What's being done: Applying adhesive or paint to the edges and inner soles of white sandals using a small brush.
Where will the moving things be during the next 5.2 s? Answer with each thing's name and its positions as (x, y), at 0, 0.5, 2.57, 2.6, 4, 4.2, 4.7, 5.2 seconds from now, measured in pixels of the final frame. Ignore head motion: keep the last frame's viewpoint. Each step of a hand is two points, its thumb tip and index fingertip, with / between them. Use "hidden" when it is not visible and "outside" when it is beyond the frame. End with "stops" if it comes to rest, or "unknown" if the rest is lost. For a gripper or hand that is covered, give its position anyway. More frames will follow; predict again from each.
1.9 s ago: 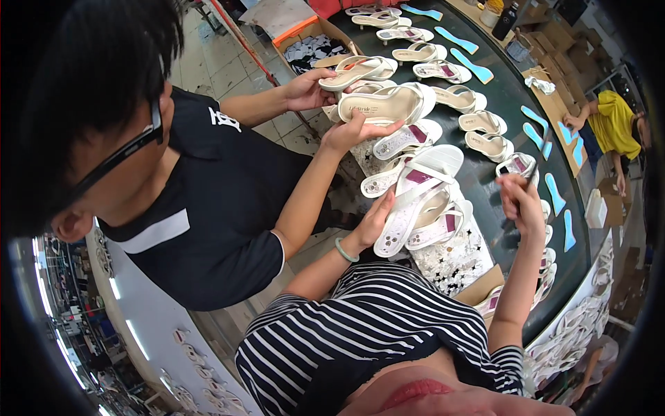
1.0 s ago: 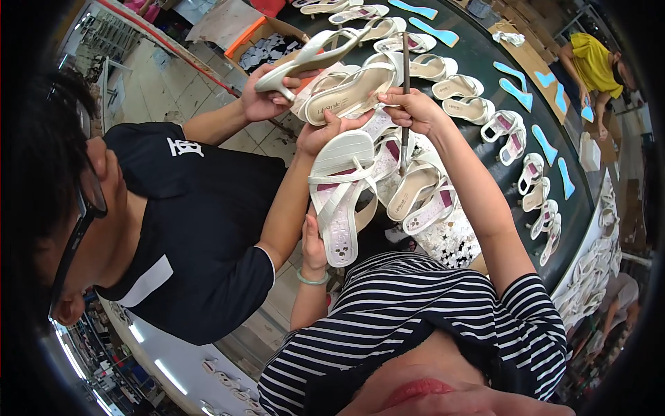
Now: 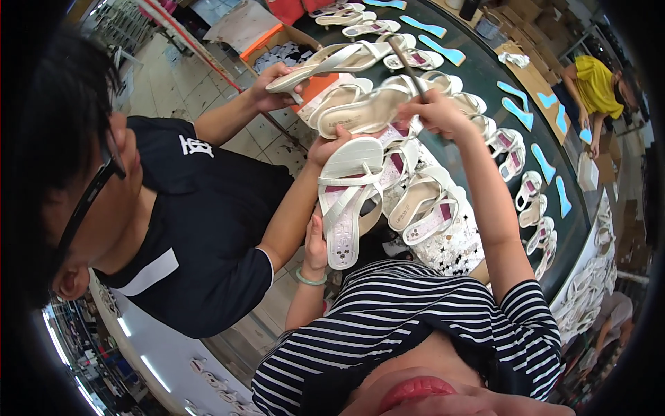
long-handled glue brush: (417, 85) (351, 7) (423, 61) (418, 60) (454, 103) (542, 130) (558, 236) (555, 286)
white sandal with purple patch: (347, 200) (348, 204) (340, 206) (343, 205) (359, 209) (372, 193) (443, 189) (487, 202)
white sandal with beige insole: (324, 64) (324, 64) (324, 64) (324, 64) (426, 81) (512, 107) (578, 250) (552, 276)
white sandal with beige insole: (366, 109) (366, 109) (366, 109) (366, 109) (435, 127) (512, 150) (569, 275) (548, 296)
left hand: (313, 216)/(337, 197) (315, 219)/(337, 198) (304, 218)/(325, 201) (307, 216)/(327, 198) (326, 217)/(349, 201) (342, 195)/(364, 190) (424, 176)/(440, 181) (480, 189)/(483, 194)
right hand: (402, 107)/(406, 115) (355, 30)/(370, 25) (415, 84)/(413, 70) (407, 87)/(403, 66) (460, 95)/(459, 95) (530, 127)/(531, 127) (582, 264)/(582, 265) (553, 287)/(553, 288)

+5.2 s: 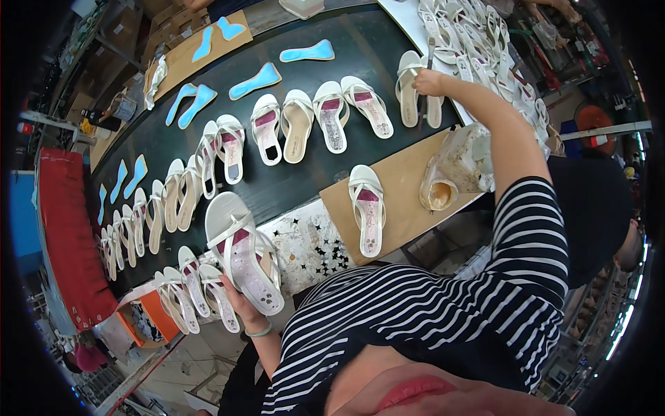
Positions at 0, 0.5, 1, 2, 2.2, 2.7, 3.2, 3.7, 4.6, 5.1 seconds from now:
long-handled glue brush: (426, 85) (415, 81) (399, 74) (471, 197) (477, 197) (487, 215) (525, 267) (439, 284) (412, 282) (392, 309)
white sandal with purple patch: (242, 253) (228, 232) (238, 225) (274, 241) (278, 238) (294, 227) (336, 210) (342, 223) (324, 227) (314, 226)
white sandal with beige insole: (409, 89) (420, 78) (424, 84) stops
white sandal with beige insole: (434, 102) (443, 93) stops
left hand: (220, 277)/(234, 254) (208, 252)/(237, 235) (221, 244)/(239, 223) (246, 250)/(274, 236) (249, 247)/(276, 231) (258, 236)/(286, 217) (285, 212)/(327, 185) (279, 224)/(326, 189) (262, 220)/(317, 196) (254, 215)/(308, 196)
right hand: (425, 90)/(427, 89) (438, 79)/(440, 79) (409, 63)/(406, 62) (455, 192)/(454, 189) (464, 192)/(461, 189) (484, 208)/(479, 204) (539, 276)/(537, 263) (409, 279)/(402, 272) (388, 277)/(379, 270) (369, 308)/(362, 305)

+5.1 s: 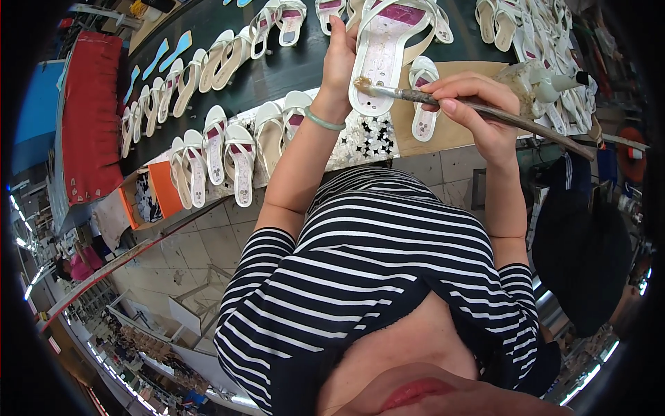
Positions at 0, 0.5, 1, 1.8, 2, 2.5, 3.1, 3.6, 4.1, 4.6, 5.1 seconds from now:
long-handled glue brush: (473, 107) (466, 63) (410, 61) (419, 55) (426, 52) (458, 44) (515, 68) (551, 82) (434, 121) (490, 90) outside
white sandal with purple patch: (384, 48) (383, 61) (379, 78) (388, 86) (390, 87) (388, 92) (391, 78) (381, 48) (332, 70) (387, 54) (446, 5)
white sandal with purple patch: (425, 102) (425, 102) (425, 102) (425, 102) (425, 102) (425, 102) (425, 102) (425, 102) (425, 102) (454, 72) (469, 4)
left hand: (329, 18)/(386, 20) (332, 22)/(386, 32) (341, 29)/(390, 47) (354, 32)/(402, 55) (356, 31)/(410, 55) (348, 36)/(403, 60) (345, 36)/(397, 54) (336, 38)/(378, 37) (309, 68)/(328, 65) (358, 44)/(389, 51) outside
right hand: (446, 102)/(438, 96) (431, 92)/(425, 86) (416, 83)/(393, 84) (431, 67)/(408, 67) (440, 64)/(418, 65) (469, 69)/(456, 63) (463, 54)/(459, 49) (564, 71)/(548, 75) (414, 133)/(445, 108) (466, 96)/(477, 85) (472, 13)/(481, 16)

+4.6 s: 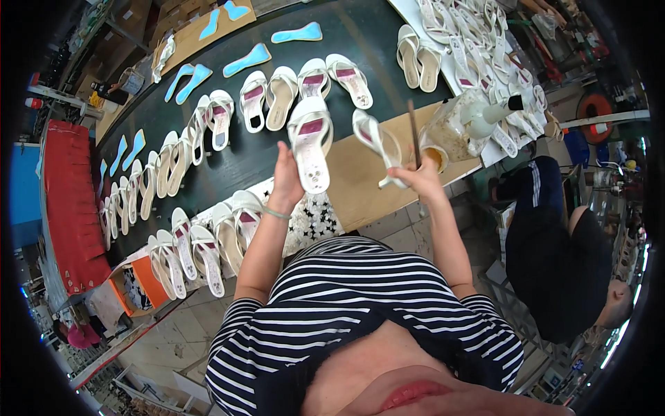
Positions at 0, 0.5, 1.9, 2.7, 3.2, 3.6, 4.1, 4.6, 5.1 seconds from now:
long-handled glue brush: (417, 151) (405, 42) (336, 130) (291, 191) (322, 185) (307, 166) (222, 192) (229, 195) (161, 216)
white sandal with purple patch: (310, 144) (368, 63) (365, 69) stops
white sandal with purple patch: (376, 146) (393, 52) (385, 66) stops
bunch of black and grey pads: hidden hidden hidden hidden hidden hidden hidden (132, 265) (111, 297)
left hand: (280, 141)/(312, 138) (349, 54)/(370, 54) (227, 274)/(229, 271) (227, 261)/(232, 248) (204, 287)/(211, 286) (163, 299)/(165, 300) (135, 279)/(131, 278) (134, 265)/(130, 265) (112, 299)/(112, 302)
right hand: (390, 169)/(406, 147) (397, 61)/(408, 60) (310, 124)/(309, 128) (305, 203)/(310, 203) (330, 195)/(337, 197) (310, 182)/(314, 187) (224, 204)/(231, 209) (232, 209)/(238, 213) (166, 230)/(173, 229)

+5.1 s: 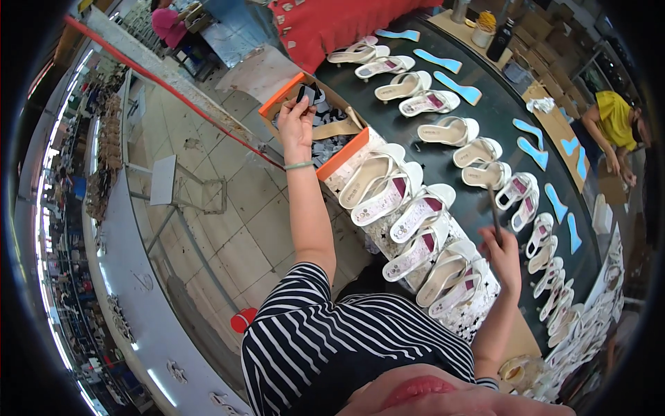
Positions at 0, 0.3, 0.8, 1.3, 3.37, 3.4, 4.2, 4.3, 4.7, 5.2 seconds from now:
long-handled glue brush: (497, 224) (509, 178) (534, 311) (528, 336) (550, 297) (549, 296) (547, 293) (542, 297) (560, 301) (557, 296)
bunch of black and grey pads: (306, 97) (433, 149) (509, 310) (511, 335) (502, 308) (501, 307) (526, 288) (527, 295) (519, 303) (518, 302)
small black heel pad: hidden hidden hidden hidden hidden hidden (528, 289) (530, 297) (544, 309) (544, 306)
left hand: (303, 98)/(297, 99) (421, 151)/(412, 143) (505, 307)/(509, 302) (509, 329)/(514, 328) (509, 304)/(506, 305) (508, 304)/(506, 303) (530, 283)/(528, 284) (533, 291)/(531, 292) (526, 300)/(523, 302) (526, 299)/(523, 301)
right hand: (485, 233)/(481, 236) (481, 197)/(476, 184) (518, 313)/(521, 304) (518, 335)/(519, 331) (541, 294)/(542, 294) (540, 292)/(541, 292) (538, 291)/(538, 291) (534, 300)/(534, 301) (546, 313)/(548, 312) (546, 310)/(548, 308)

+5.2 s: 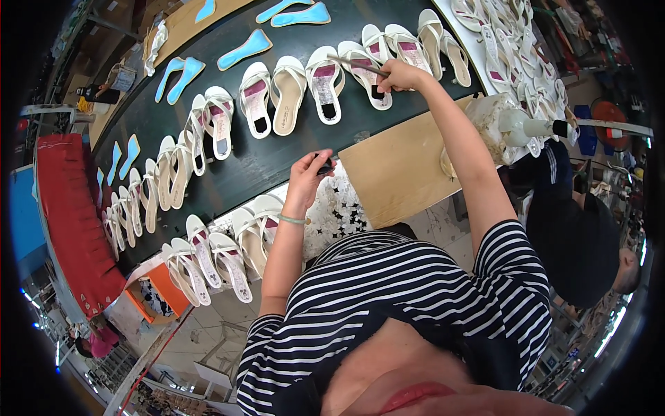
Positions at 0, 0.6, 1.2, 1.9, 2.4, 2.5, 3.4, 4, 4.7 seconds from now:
long-handled glue brush: (370, 69) (399, 63) (363, 76) (388, 121) (436, 61) (434, 59) (360, 117) (434, 69) (385, 66)
bunch of black and grey pads: (323, 165) (355, 159) (330, 168) (343, 169) (338, 177) (336, 177) (343, 143) (342, 162) (340, 167)
small black heel pad: hidden hidden (332, 163) (360, 125) (422, 76) stops
small grey-backed heel pad: hidden hidden hidden hidden hidden hidden (351, 139) (415, 76) (403, 81)
left hand: (323, 153)/(330, 152) (366, 149)/(366, 155) (330, 165)/(337, 159) (345, 163)/(336, 138) (340, 170)/(341, 155) (337, 170)/(337, 155) (357, 152)/(339, 113) (339, 150)/(345, 150) (339, 156)/(344, 156)
right hand: (382, 91)/(382, 87) (389, 85)/(389, 82) (380, 96)/(380, 90) (361, 126)/(366, 121) (421, 72)/(426, 74) (421, 74)/(425, 75) (355, 147)/(359, 139) (419, 80)/(417, 73) (408, 78)/(403, 75)

